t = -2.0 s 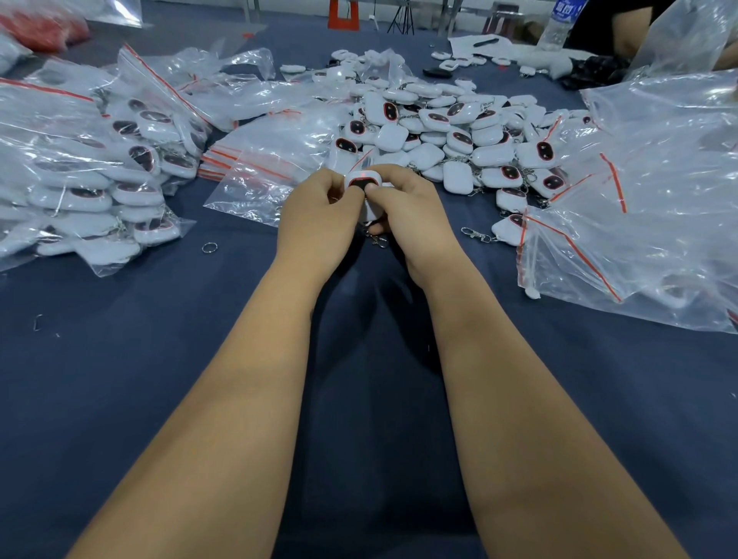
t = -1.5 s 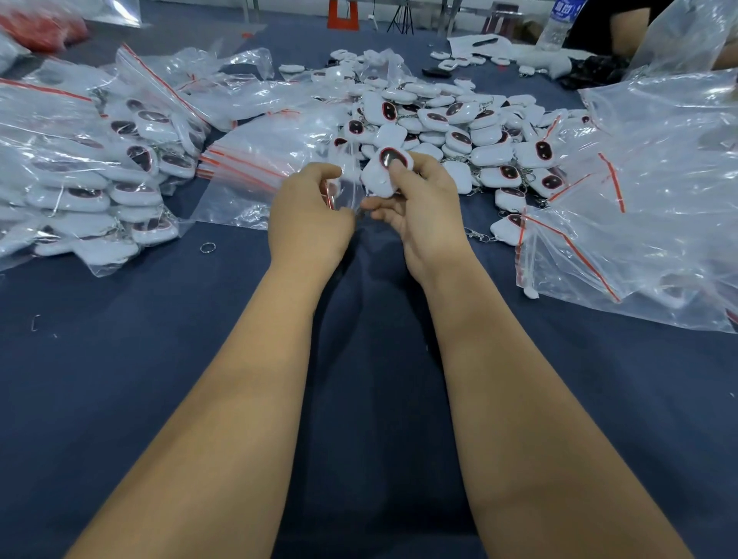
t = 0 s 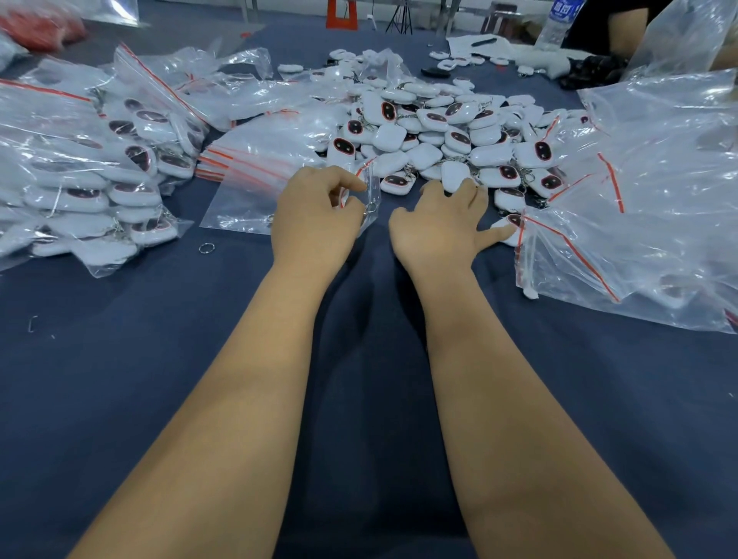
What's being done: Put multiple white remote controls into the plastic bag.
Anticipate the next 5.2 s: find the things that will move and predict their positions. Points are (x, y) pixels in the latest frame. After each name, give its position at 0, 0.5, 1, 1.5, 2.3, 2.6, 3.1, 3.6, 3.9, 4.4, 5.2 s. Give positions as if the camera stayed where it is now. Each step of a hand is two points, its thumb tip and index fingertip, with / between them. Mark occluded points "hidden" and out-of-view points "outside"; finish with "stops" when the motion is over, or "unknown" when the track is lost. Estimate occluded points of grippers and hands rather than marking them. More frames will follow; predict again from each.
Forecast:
white keychain remote: (507, 229) (489, 219) (440, 207) (390, 195) (366, 193) (365, 193) (367, 196) (366, 194) (366, 193) (393, 176) (365, 195)
left hand: (346, 203)/(367, 185) (348, 199)/(368, 187) (344, 201)/(368, 188) (342, 203)/(368, 191) (356, 194)/(361, 209) (357, 189)/(363, 201) (359, 194)/(369, 199) (358, 191)/(368, 196) (359, 193)/(366, 196) (348, 193)/(361, 179) (333, 174)/(341, 161)
right hand: (411, 215)/(423, 200) (403, 200)/(417, 181) (401, 203)/(392, 178) (387, 193)/(396, 183) (366, 211)/(362, 182) (370, 202)/(358, 179) (372, 204)/(361, 185) (373, 201)/(359, 183) (375, 203)/(358, 183) (399, 174)/(398, 162) (370, 183)/(393, 176)

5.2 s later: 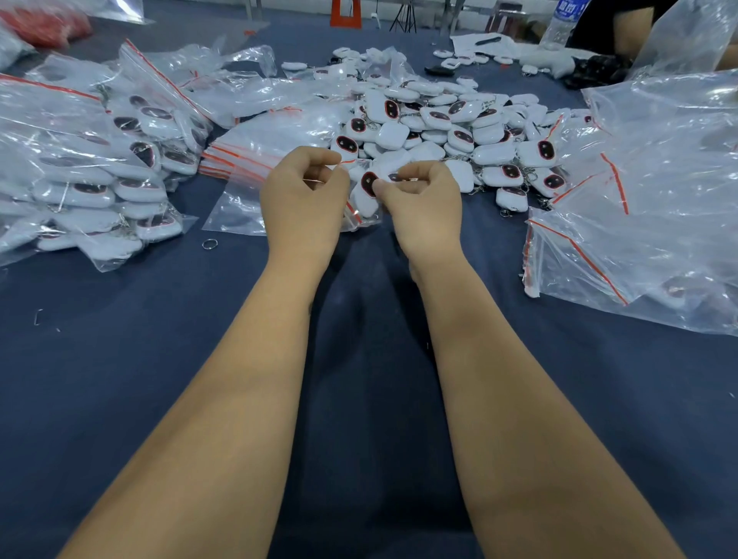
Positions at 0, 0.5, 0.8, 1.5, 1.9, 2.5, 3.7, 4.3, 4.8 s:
white keychain remote: (368, 192) hidden hidden hidden (269, 205) stops
white keychain remote: hidden (401, 178) (397, 182) (403, 202) (389, 181) (370, 182) (403, 174) (366, 187) (370, 191)
left hand: (335, 172)/(343, 158) (349, 175)/(356, 162) (322, 188)/(333, 165) (308, 194)/(315, 174) (329, 197)/(350, 189) (352, 188)/(363, 201) (381, 216)/(365, 210) (345, 183)/(350, 187) (359, 188)/(365, 204)
right hand: (372, 181)/(395, 174) (358, 211)/(338, 218) (402, 201)/(402, 174) (403, 202)/(430, 200) (386, 192)/(388, 183) (373, 205)/(360, 190) (405, 195)/(412, 191) (367, 182)/(375, 189) (370, 189)/(370, 187)

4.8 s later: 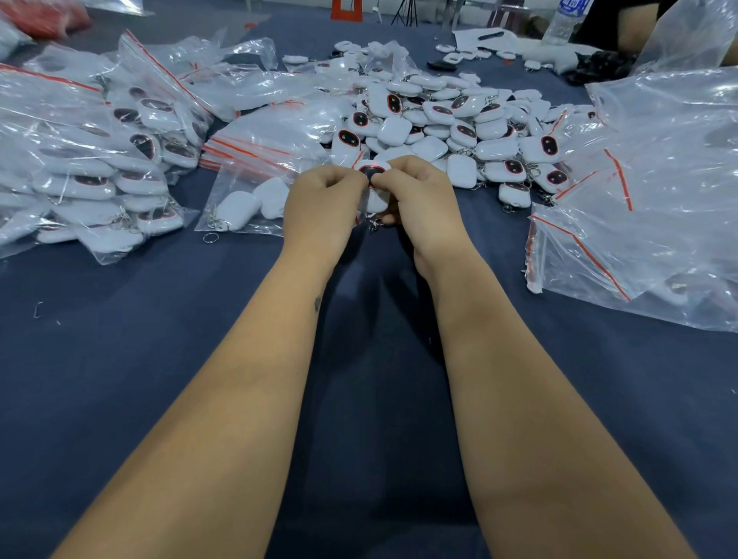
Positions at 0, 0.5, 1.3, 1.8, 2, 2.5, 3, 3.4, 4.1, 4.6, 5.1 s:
clear zip bag with red seal: (283, 198) (283, 198) (284, 194) (283, 193) (283, 189) (256, 170) (288, 190) (284, 190) (298, 190) stops
white keychain remote: (236, 210) (236, 210) (237, 210) (239, 210) (240, 210) (220, 212) (235, 203) (229, 206) (245, 208) stops
white keychain remote: (374, 184) (374, 187) (398, 165) (368, 168) (351, 173) (309, 186) (268, 199) (261, 200) (276, 201) stops
white keychain remote: hidden hidden hidden hidden hidden hidden hidden (411, 175) (368, 173) (374, 179) (375, 182)
left hand: (362, 182)/(367, 198) (368, 178)/(365, 195) (355, 185)/(343, 161) (340, 166)/(346, 148) (350, 164)/(356, 145) (244, 136)/(243, 110) (336, 176)/(357, 174) (336, 187)/(349, 189) (371, 177)/(377, 209) (367, 181)/(368, 179) (365, 183)/(377, 175)
right hand: (373, 183)/(373, 181) (376, 187)/(370, 184) (407, 167)/(408, 162) (370, 177)/(387, 169) (352, 198)/(335, 198) (459, 160)/(460, 139) (414, 174)/(443, 127) (420, 179)/(416, 160) (380, 181)/(378, 167) (370, 185)/(373, 174) (372, 190)/(372, 179)

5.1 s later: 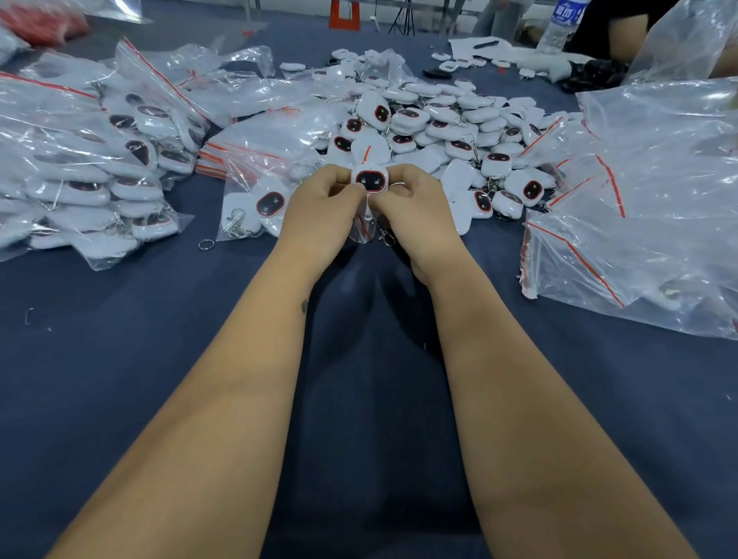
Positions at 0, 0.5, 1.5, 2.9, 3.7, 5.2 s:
clear zip bag with red seal: (294, 197) (294, 197) (294, 197) (290, 193) (270, 196) (267, 193)
white keychain remote: (240, 214) (240, 214) (240, 214) (238, 213) (211, 210) hidden
white keychain remote: (271, 207) (271, 207) (271, 207) (268, 210) (243, 206) (235, 205)
white keychain remote: (370, 188) (372, 191) (370, 191) (376, 174) hidden hidden
white keychain remote: hidden hidden hidden hidden (399, 194) (368, 191)
left hand: (360, 189)/(372, 180) (369, 190)/(370, 200) (363, 189)/(368, 191) (353, 178)/(359, 153) (324, 210)/(315, 192) (358, 194)/(365, 178)
right hand: (367, 196)/(367, 184) (374, 191)/(370, 190) (376, 194)/(365, 185) (361, 208)/(345, 219) (403, 209)/(406, 187) (360, 200)/(355, 193)

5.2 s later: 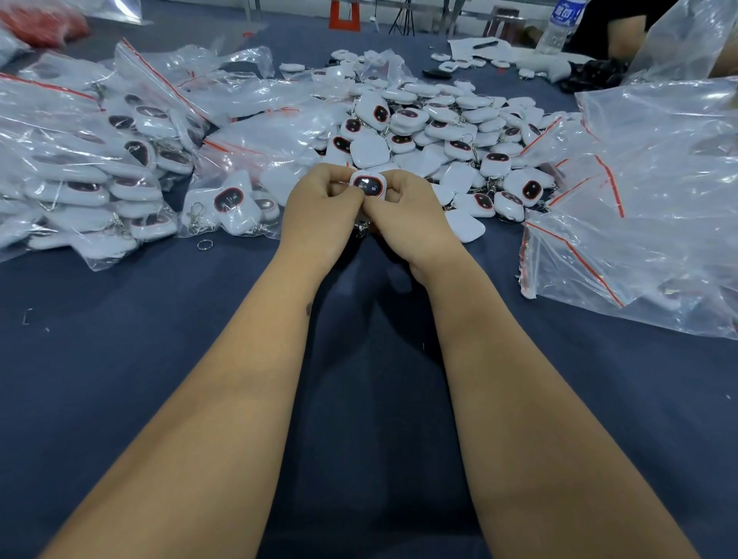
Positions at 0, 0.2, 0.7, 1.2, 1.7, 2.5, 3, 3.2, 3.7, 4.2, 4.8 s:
clear zip bag with red seal: (265, 194) (265, 194) (265, 194) (265, 194) (265, 194) (264, 192) (277, 192) (280, 191) (285, 203) (261, 198) (258, 197)
white keychain remote: (234, 206) (234, 206) (234, 206) (234, 206) (234, 206) (236, 205) (256, 210) (259, 209) (263, 213) (225, 205) (225, 205)
white keychain remote: (367, 191) (367, 191) (365, 191) (366, 189) (363, 182) (394, 151) (367, 160) (349, 166) (307, 180) (270, 192) (272, 203)
white keychain remote: hidden hidden hidden hidden hidden hidden (441, 194) (441, 194) (441, 194) (426, 191) (401, 195)
left hand: (357, 194)/(364, 178) (359, 188)/(363, 177) (358, 180)/(355, 172) (356, 184)/(366, 171) (357, 178)/(364, 164) (331, 187)/(322, 153) (339, 172)/(337, 145) (346, 172)/(349, 146) (357, 194)/(374, 183) (312, 217)/(314, 200) (343, 202)/(376, 184)
right hand: (359, 201)/(355, 193) (361, 202)/(353, 195) (370, 189)/(354, 184) (369, 187)/(356, 182) (366, 191)/(355, 187) (383, 164)/(387, 150) (362, 181)/(357, 176) (352, 189)/(348, 214) (363, 215)/(351, 209) (415, 214)/(423, 193) (426, 192)/(416, 187)

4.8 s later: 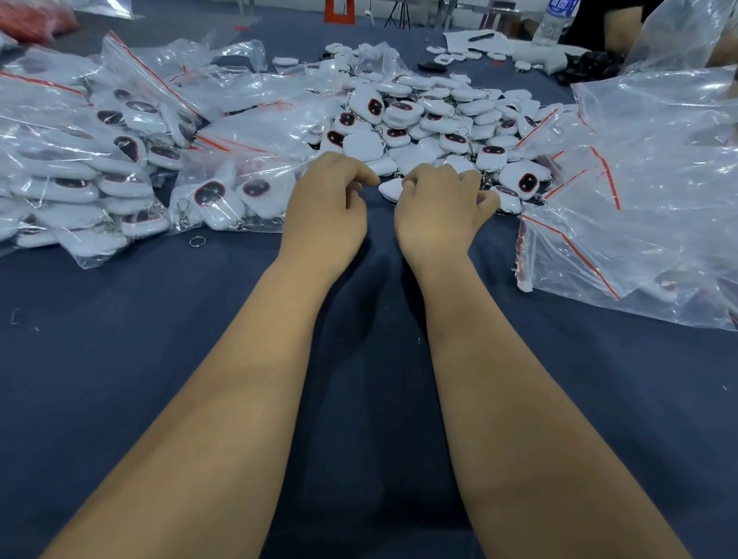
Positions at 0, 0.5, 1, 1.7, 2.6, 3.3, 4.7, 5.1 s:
white keychain remote: (395, 189) (383, 192) (359, 164) (359, 182) (360, 183) (362, 183) (352, 161) hidden
left hand: (337, 197)/(370, 178) (325, 207)/(355, 175) (341, 174)/(357, 172) (347, 185)/(367, 172) (350, 178)/(370, 167) (350, 178)/(366, 158) (314, 167)/(326, 140) (325, 162)/(339, 146)
right hand: (421, 186)/(411, 181) (392, 199)/(384, 175) (365, 163)/(356, 165) (357, 206)/(347, 183) (362, 181)/(350, 174) (366, 190)/(353, 175) (352, 165)/(352, 159) (336, 190)/(321, 175)

